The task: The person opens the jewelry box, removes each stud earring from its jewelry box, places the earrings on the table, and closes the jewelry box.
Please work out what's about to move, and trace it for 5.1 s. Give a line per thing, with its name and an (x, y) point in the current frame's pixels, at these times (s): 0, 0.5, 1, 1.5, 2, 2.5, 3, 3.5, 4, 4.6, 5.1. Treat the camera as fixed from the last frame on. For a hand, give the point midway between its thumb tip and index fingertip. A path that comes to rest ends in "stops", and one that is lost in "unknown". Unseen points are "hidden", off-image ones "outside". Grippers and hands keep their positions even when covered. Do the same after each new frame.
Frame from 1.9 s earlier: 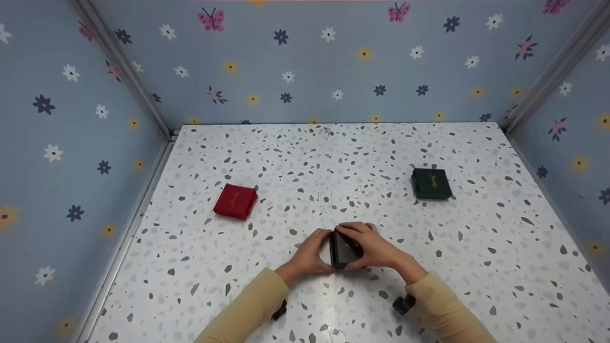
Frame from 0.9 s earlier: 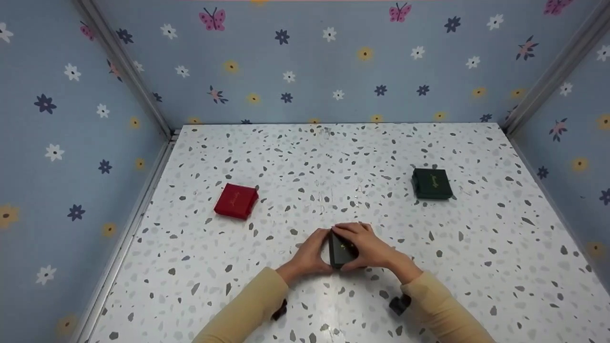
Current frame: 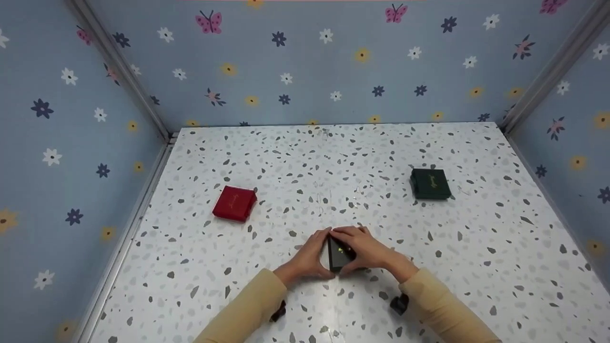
left hand: (326, 246) (327, 245) (330, 243) (340, 244) (346, 245) (347, 246) (346, 246) (346, 246) (346, 247) (346, 248) (340, 247)
right hand: (329, 247) (329, 247) (332, 239) (348, 221) (363, 201) (379, 182) (396, 175) (409, 170) (416, 171) (417, 178) (419, 180)

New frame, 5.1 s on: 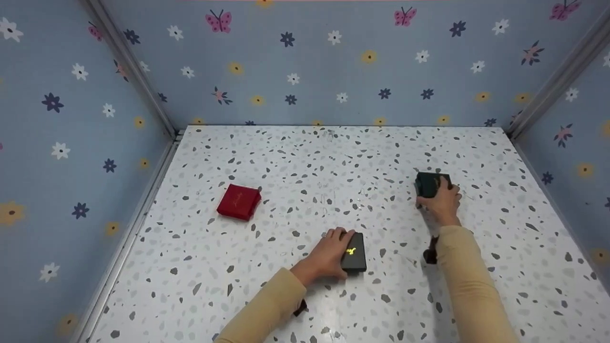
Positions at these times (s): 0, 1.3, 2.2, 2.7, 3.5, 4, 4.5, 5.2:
dark green jewelry box: (349, 252) (318, 246) (287, 242) (272, 242) (250, 242) (239, 240) (233, 238) (230, 237)
dark green jewelry box base: (434, 188) (417, 195) (389, 217) (374, 230) (358, 248) (351, 256) stops
dark green jewelry box lid: (435, 185) (418, 191) (390, 212) (376, 226) (358, 243) (351, 251) stops
left hand: (344, 248) (313, 241) (282, 237) (267, 237) (244, 237) (233, 235) (225, 233) (223, 233)
right hand: (424, 183) (408, 190) (381, 214) (368, 229) (351, 247) (345, 257) stops

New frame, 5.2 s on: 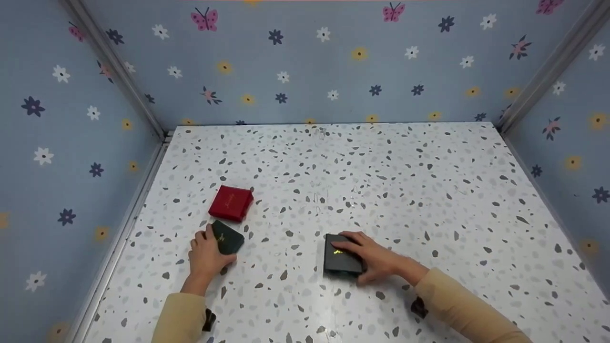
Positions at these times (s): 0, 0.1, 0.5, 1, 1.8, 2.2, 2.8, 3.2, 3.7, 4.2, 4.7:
left hand: (215, 235) (215, 235) (216, 233) (232, 226) (276, 231) (291, 235) (309, 248) (314, 250) (319, 251) stops

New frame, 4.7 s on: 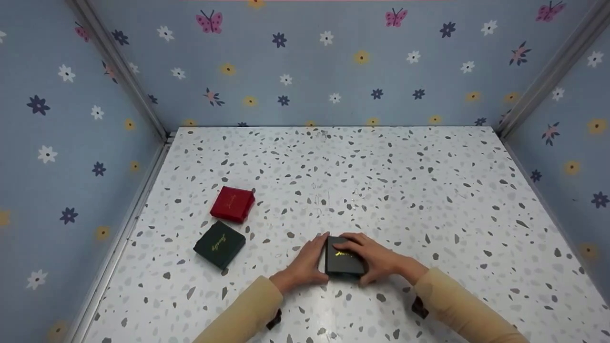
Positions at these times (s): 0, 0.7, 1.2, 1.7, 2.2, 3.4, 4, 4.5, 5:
dark green jewelry box lid: (346, 254) (345, 255) (344, 254) (345, 255) (345, 254) (344, 253) (347, 250) (358, 249) (375, 249)
right hand: (340, 260) (338, 258) (332, 255) (327, 254) (325, 256) (326, 253) (329, 250) (340, 250) (358, 250)

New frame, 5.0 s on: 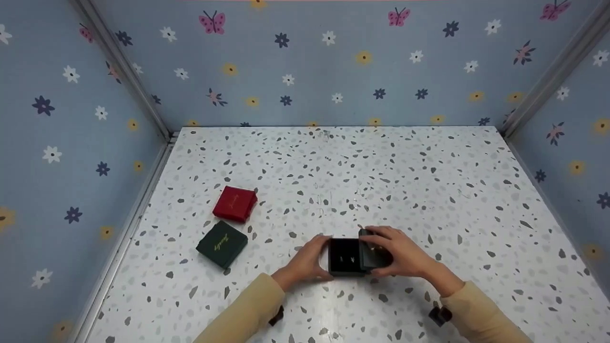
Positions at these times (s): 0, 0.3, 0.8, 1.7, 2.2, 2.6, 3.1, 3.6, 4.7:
dark green jewelry box lid: (377, 250) (385, 250) (389, 253) stops
right hand: (360, 250) (368, 250) (372, 252) (371, 253) (371, 253) (368, 247) (361, 240) (352, 238) (345, 252)

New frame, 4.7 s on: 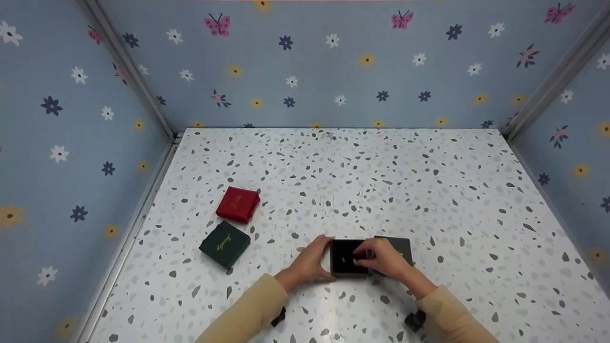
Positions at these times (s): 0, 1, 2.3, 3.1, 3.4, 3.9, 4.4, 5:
small stud earring: (355, 260) (354, 259) (354, 258) (354, 249) (352, 243) (351, 231) (348, 219) (347, 209)
right hand: (347, 253) (347, 254) (348, 252) (348, 242) (346, 237) (344, 225) (341, 213) (341, 202)

